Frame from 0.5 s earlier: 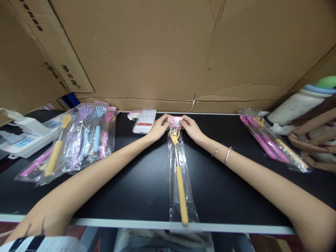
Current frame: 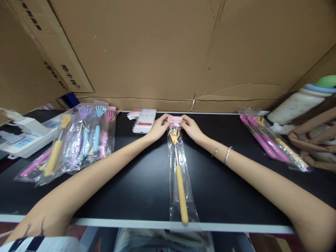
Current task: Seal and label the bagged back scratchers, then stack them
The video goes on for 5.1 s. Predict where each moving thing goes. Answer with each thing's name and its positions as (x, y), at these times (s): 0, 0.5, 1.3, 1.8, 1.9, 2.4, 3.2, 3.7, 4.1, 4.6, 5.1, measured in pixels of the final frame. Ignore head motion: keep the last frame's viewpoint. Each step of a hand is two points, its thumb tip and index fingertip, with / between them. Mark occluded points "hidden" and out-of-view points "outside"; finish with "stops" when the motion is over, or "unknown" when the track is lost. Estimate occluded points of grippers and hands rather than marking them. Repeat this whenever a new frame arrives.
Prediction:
left hand: (169, 123)/(174, 120) (170, 123)/(173, 119) (171, 124)/(173, 117) (171, 126)/(173, 117) (170, 126)/(172, 117) (169, 126)/(175, 121) (169, 126)/(175, 122) (169, 126)/(175, 122) (170, 126)/(176, 123) (178, 132)/(181, 134) (170, 163)/(183, 165)

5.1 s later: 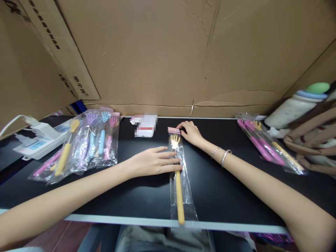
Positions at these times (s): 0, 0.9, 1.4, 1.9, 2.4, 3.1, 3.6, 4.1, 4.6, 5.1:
bagged yellow back scratcher: (178, 172) (138, 153) (117, 132) (117, 134) stops
bagged pink back scratcher: (255, 141) (255, 141) (255, 141) (255, 141) (255, 141) (255, 141) (255, 141) (254, 140) (241, 138) (210, 146)
bagged pink back scratcher: (264, 143) (264, 143) (264, 143) (264, 143) (264, 143) (264, 143) (264, 143) (263, 141) (253, 140) (239, 140)
left hand: (168, 165)/(181, 167) (134, 148)/(141, 153) (113, 129)/(116, 132) unknown
right hand: (182, 131)/(177, 130) (183, 131)/(179, 127) (184, 131)/(179, 130) (183, 131)/(178, 131) (183, 132)/(178, 131) (182, 132)/(178, 131) (199, 123)/(195, 121) (243, 136)/(244, 130) (233, 137)/(228, 132) (200, 144)/(195, 137)

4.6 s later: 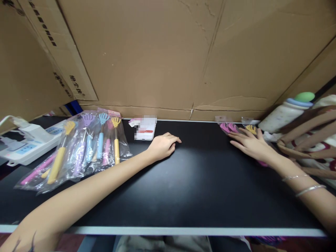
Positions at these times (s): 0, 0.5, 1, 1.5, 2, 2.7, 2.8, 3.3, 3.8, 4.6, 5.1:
bagged pink back scratcher: (239, 142) (211, 150) (185, 157) (184, 157) (184, 157) (184, 157) (184, 157) (184, 156) (185, 156) (182, 156) (180, 157)
bagged pink back scratcher: (250, 144) (238, 145) (238, 145) (238, 142) (248, 147) (258, 151) (255, 150) stops
left hand: (174, 144)/(180, 143) (174, 144)/(180, 142) (174, 141)/(182, 135) (174, 143)/(182, 140) (174, 143)/(182, 140) (173, 144)/(181, 140) (173, 143)/(182, 140) (173, 143)/(181, 140) (173, 143)/(176, 134) stops
right hand: (231, 141)/(226, 136) (201, 147)/(195, 140) (175, 154)/(171, 144) (216, 134)/(209, 132) (240, 144)/(235, 137) (237, 141)/(239, 135) (222, 141)/(221, 135) (186, 136)/(181, 133) (186, 137)/(179, 129) (187, 137)/(180, 131) (187, 138)/(183, 130)

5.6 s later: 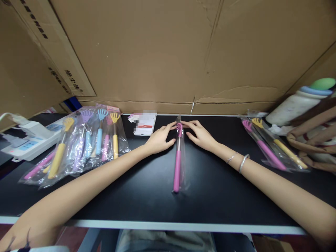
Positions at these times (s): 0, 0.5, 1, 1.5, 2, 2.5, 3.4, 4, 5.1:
bagged pink back scratcher: (178, 154) (173, 161) (174, 160) (183, 162) stops
left hand: (174, 139)/(178, 122) (170, 135)/(179, 126) (177, 138)/(176, 132) stops
right hand: (188, 133)/(180, 120) (184, 135)/(176, 128) (182, 135)/(179, 127) (183, 132)/(180, 126) (183, 133)/(180, 127) (182, 132)/(180, 127) (182, 126)/(179, 124) (183, 126)/(180, 126) (184, 126)/(178, 126)

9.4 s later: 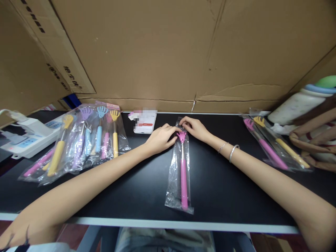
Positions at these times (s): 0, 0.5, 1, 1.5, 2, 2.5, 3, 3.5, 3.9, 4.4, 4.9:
left hand: (176, 137)/(180, 132) (176, 137)/(180, 132) (176, 136)/(180, 131) (176, 131)/(177, 121) stops
right hand: (183, 125)/(180, 125) (184, 123)/(182, 122) (184, 121)/(183, 120) (182, 118)/(182, 116) (178, 126)/(178, 119) (179, 125)/(179, 123) stops

